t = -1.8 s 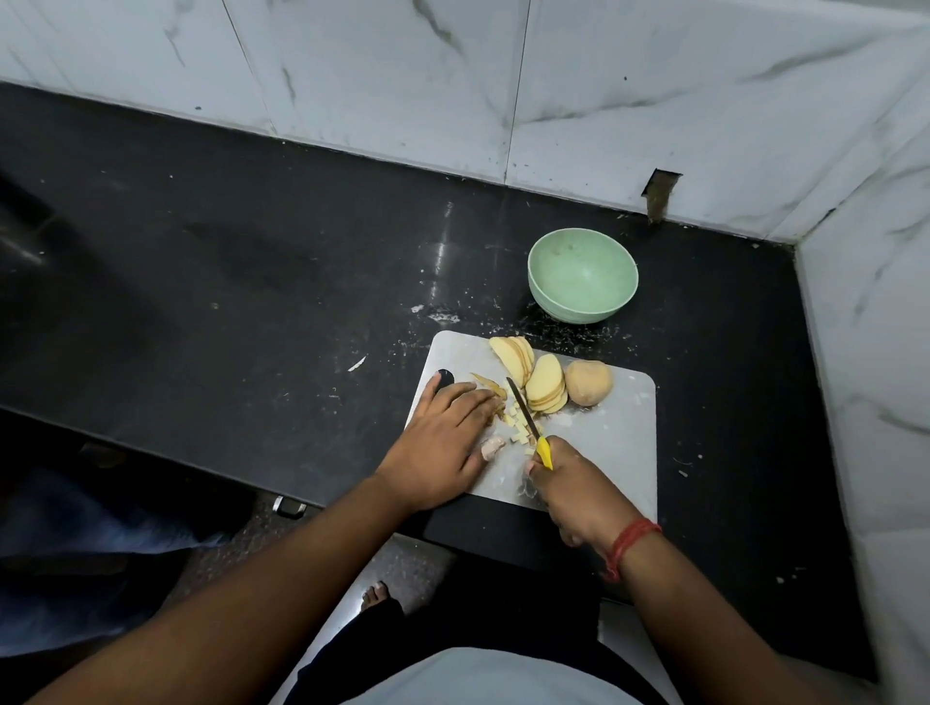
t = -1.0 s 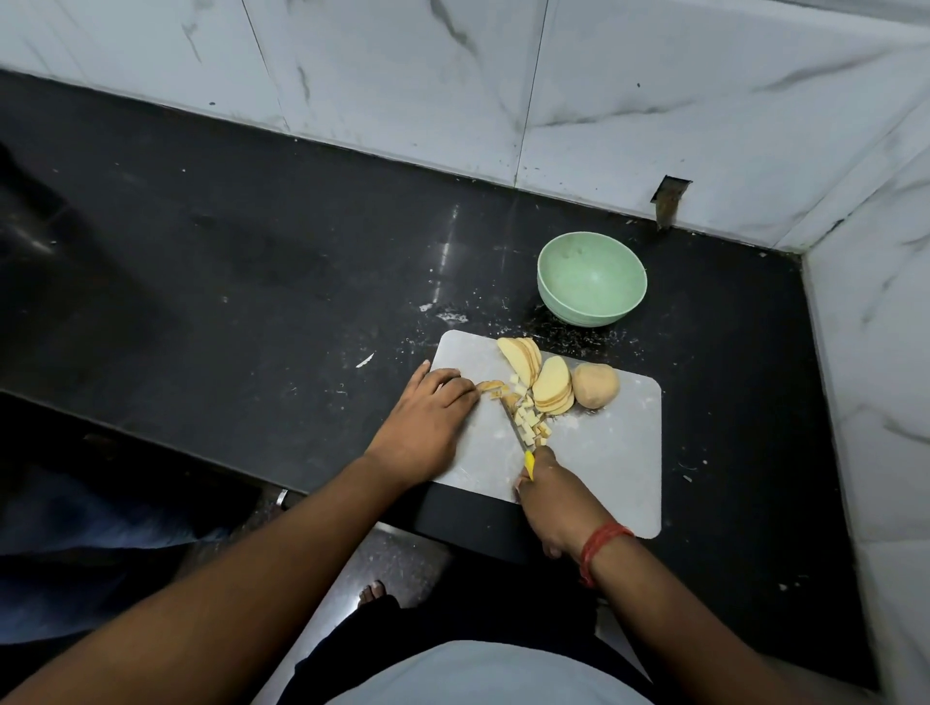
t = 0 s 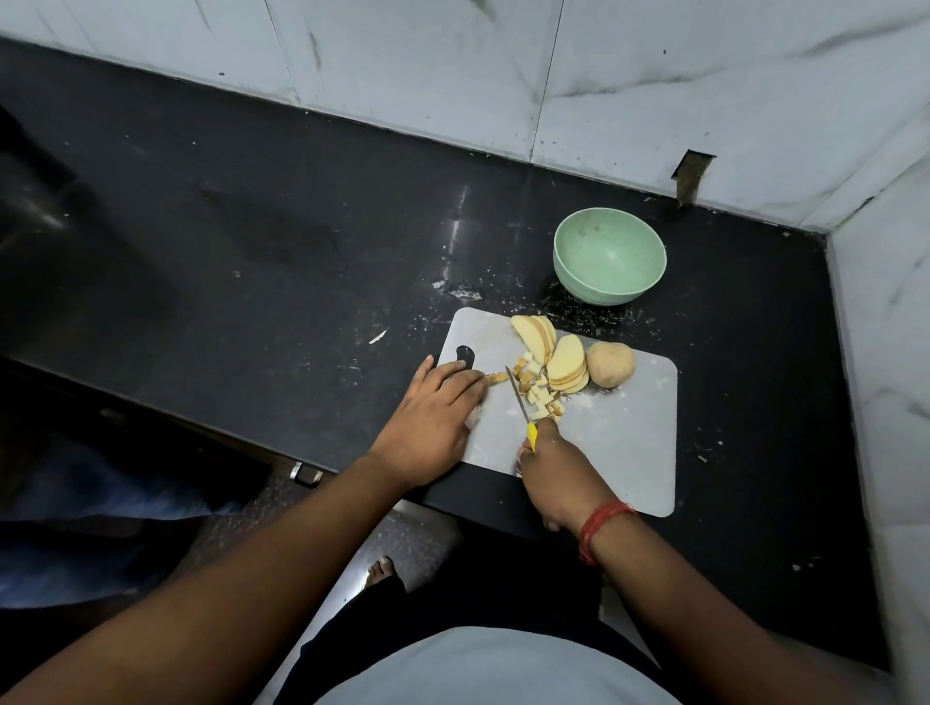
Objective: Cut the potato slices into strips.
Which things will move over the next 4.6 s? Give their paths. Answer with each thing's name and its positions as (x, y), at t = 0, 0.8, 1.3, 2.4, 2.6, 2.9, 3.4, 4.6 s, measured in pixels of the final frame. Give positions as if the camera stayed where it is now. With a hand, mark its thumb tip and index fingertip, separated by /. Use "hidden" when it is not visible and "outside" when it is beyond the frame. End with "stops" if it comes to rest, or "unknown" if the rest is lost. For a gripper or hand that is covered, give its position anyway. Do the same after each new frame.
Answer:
left hand: (471, 409)/(482, 379) (485, 413)/(486, 379) (482, 413)/(482, 380) (483, 414)/(484, 379) (486, 416)/(482, 377) (482, 414)/(480, 380) (483, 414)/(480, 379) (488, 420)/(479, 379)
right hand: (530, 447)/(532, 434) (540, 457)/(544, 451) (531, 443)/(538, 433) (522, 469)/(526, 473) (533, 458)/(533, 453) (531, 444)/(530, 444) (535, 452)/(536, 447) (526, 450)/(530, 452)

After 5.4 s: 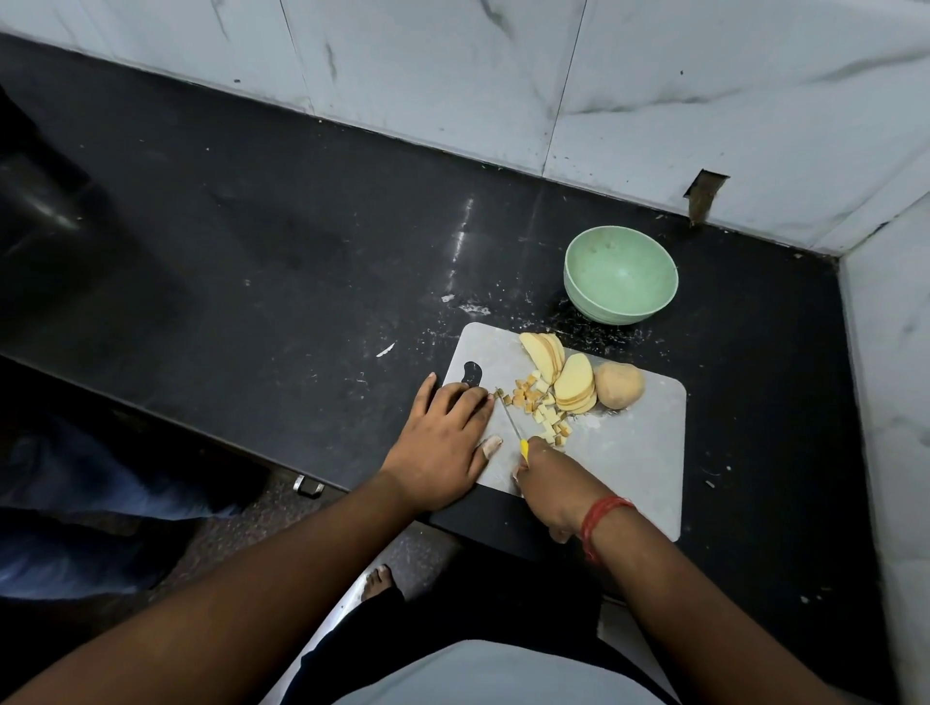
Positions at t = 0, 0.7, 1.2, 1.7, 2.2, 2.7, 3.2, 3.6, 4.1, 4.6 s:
yellow-handled knife: (514, 427) (561, 433) (594, 425) (586, 420) (584, 423) (585, 419) (598, 418) (604, 421) (622, 422) (654, 443)
pale potato slice: (536, 353) (536, 353) (536, 353) (539, 351) (541, 353) (543, 353) (537, 351) (535, 351) (555, 357) (586, 436)
left hand: (494, 435)/(486, 399) (506, 446)/(501, 404) (539, 384)/(549, 351) (528, 388)/(529, 359) (537, 390)/(527, 368) (538, 380)/(534, 365) (515, 362)/(533, 350) (519, 367)/(531, 351) (562, 362)/(558, 354) (605, 444)/(603, 421)
right hand: (522, 471)/(528, 461) (563, 469)/(562, 478) (591, 459)/(593, 471) (583, 456)/(585, 468) (582, 458)/(582, 469) (582, 453)/(582, 466) (595, 452)/(596, 465) (598, 453)/(599, 468) (613, 455)/(611, 471) (634, 474)/(630, 487)

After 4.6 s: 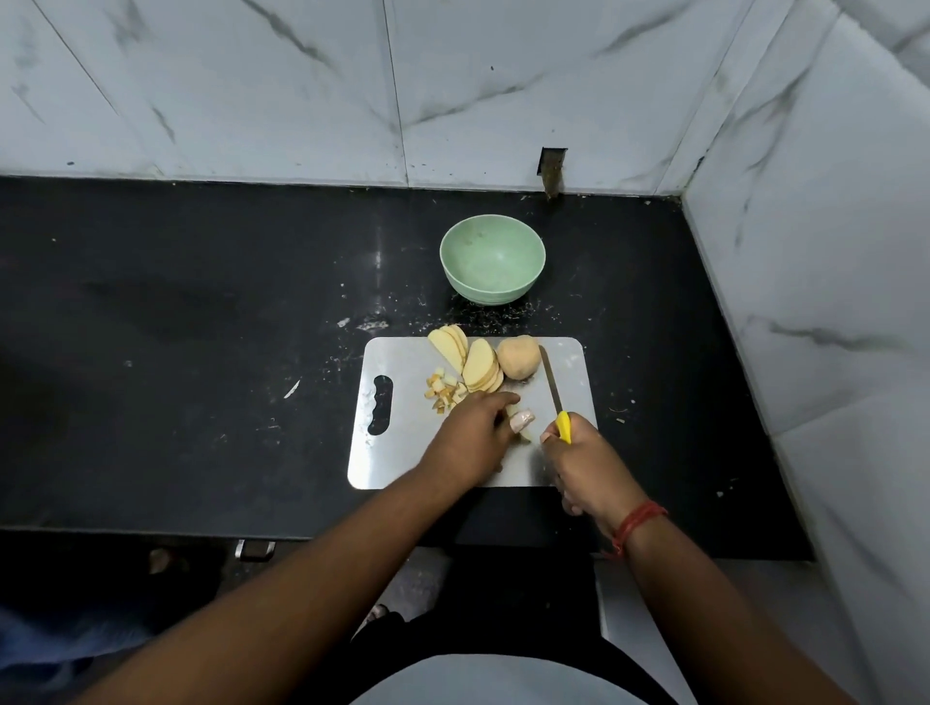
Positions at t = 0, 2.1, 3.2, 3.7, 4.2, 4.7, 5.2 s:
yellow-handled knife: (557, 400) (542, 473) (515, 431) (515, 423) (515, 428) (527, 451) (543, 476)
pale potato slice: (509, 413) (512, 422) (508, 421) (508, 420) (510, 417) (527, 413) (527, 413)
left hand: (519, 414)/(515, 394) (503, 474)/(500, 426) stops
right hand: (547, 433)/(547, 446) (561, 520)/(560, 508) (535, 467)/(536, 457) (543, 468)/(539, 451) (535, 472)/(535, 456) (544, 489)/(545, 482) (561, 519)/(556, 509)

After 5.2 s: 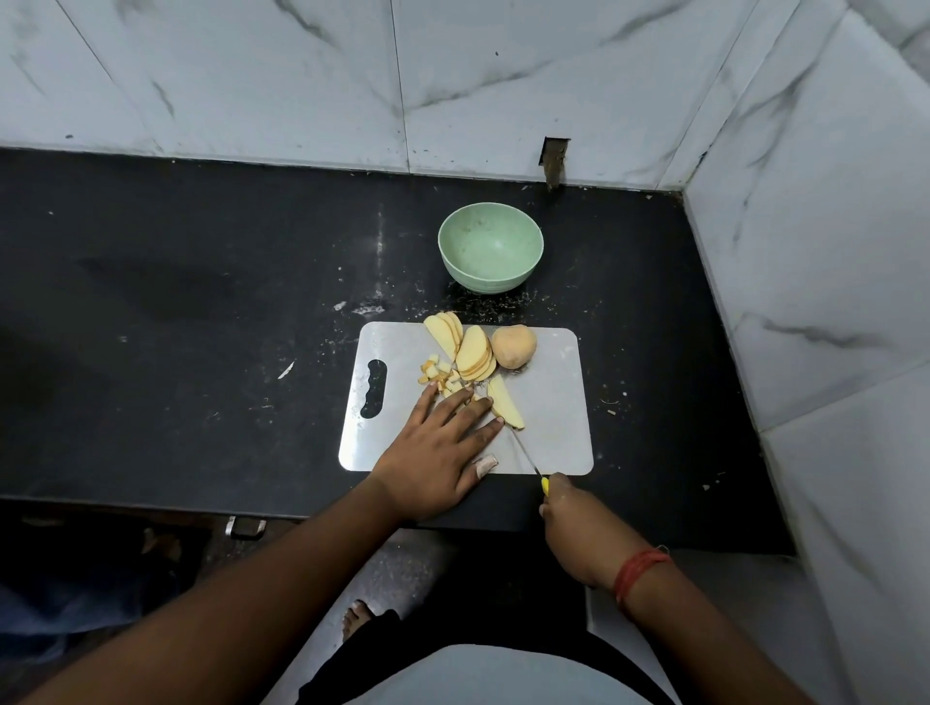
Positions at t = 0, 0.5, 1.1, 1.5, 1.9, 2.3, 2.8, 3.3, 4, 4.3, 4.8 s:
yellow-handled knife: (532, 464) (547, 442) (540, 442) (541, 429) (546, 421) (544, 442) (531, 435) (540, 451) (531, 455) (523, 441) (524, 456)
left hand: (489, 457)/(495, 416) (495, 463)/(495, 412) (509, 459)/(493, 407) (511, 462)/(496, 406) (506, 456)/(494, 408) (504, 455)/(492, 410) (504, 455)/(494, 410) (503, 453)/(494, 409) stops
right hand: (548, 505)/(544, 496) (560, 488)/(564, 485) (548, 479)/(557, 486) (553, 462)/(558, 469) (570, 463)/(574, 462) (552, 475)/(559, 478) (548, 477)/(549, 472) (556, 500)/(556, 495) (549, 507)/(551, 501) (534, 482)/(541, 483) (541, 506)/(542, 501)

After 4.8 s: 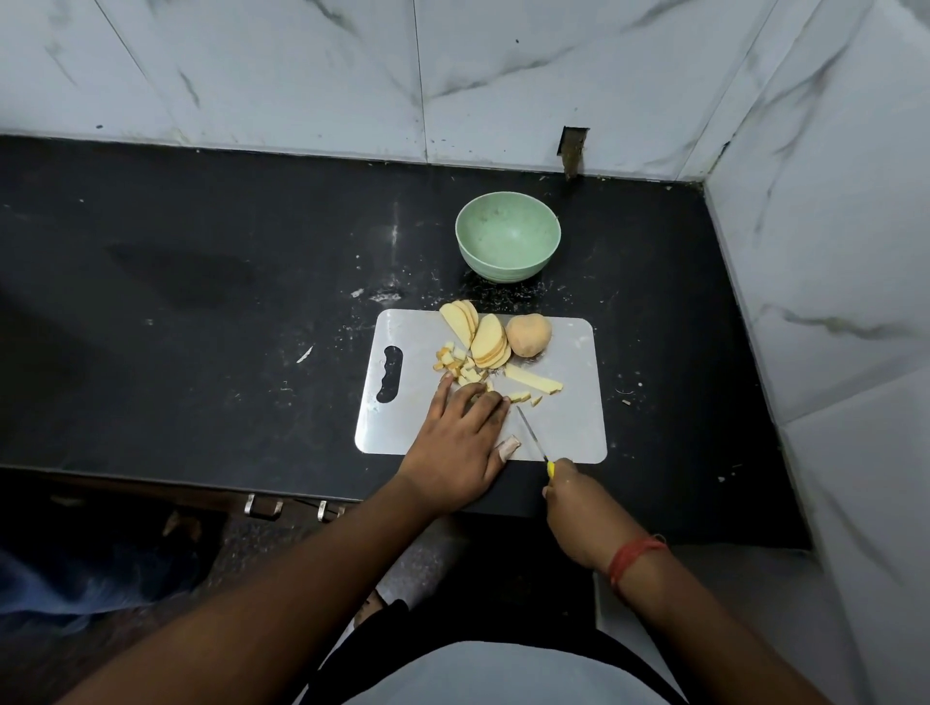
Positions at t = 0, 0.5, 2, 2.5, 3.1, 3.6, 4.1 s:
yellow-handled knife: (538, 443) (526, 429) (571, 416) (576, 399) (566, 421) (562, 425) (549, 411)
pale potato strip: hidden hidden hidden (548, 392) (539, 386) (534, 389) (528, 388)
left hand: (510, 437)/(501, 398) (506, 432)/(492, 397) (536, 431)/(527, 385) (542, 428)/(531, 386) (532, 431)/(521, 387) stops
right hand: (553, 493)/(554, 488) (539, 470)/(544, 470) (579, 447)/(583, 456) (583, 432)/(586, 441) (571, 453)/(577, 458) (575, 469)/(575, 462) (568, 457)/(567, 451)

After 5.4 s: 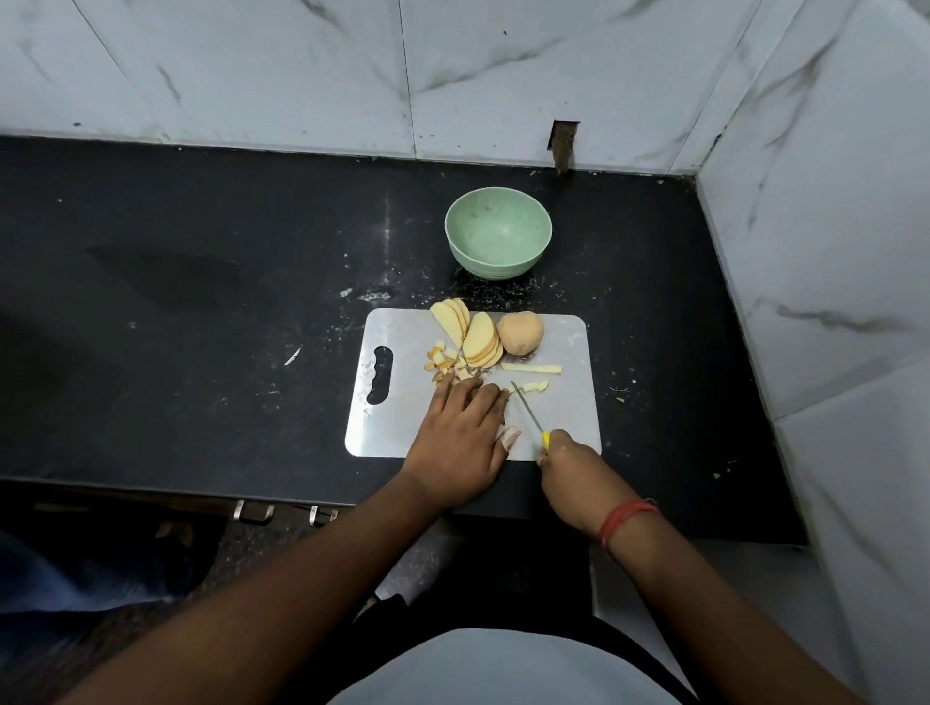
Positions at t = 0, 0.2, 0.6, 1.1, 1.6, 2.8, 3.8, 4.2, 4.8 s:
yellow-handled knife: (533, 417) (538, 427) (529, 421) (537, 430) (526, 426) (594, 405) (576, 415) (581, 422) (570, 411)
pale potato slice: (532, 368) (532, 368) (532, 368) (532, 368) (532, 368) (532, 368) (536, 388) stops
right hand: (550, 460)/(551, 457) (554, 472)/(558, 471) (545, 459)/(549, 461) (549, 470)/(556, 472) (539, 461)/(548, 465) (586, 439)/(591, 458) (574, 447)/(581, 464) (579, 457)/(583, 466) (579, 449)/(579, 447)

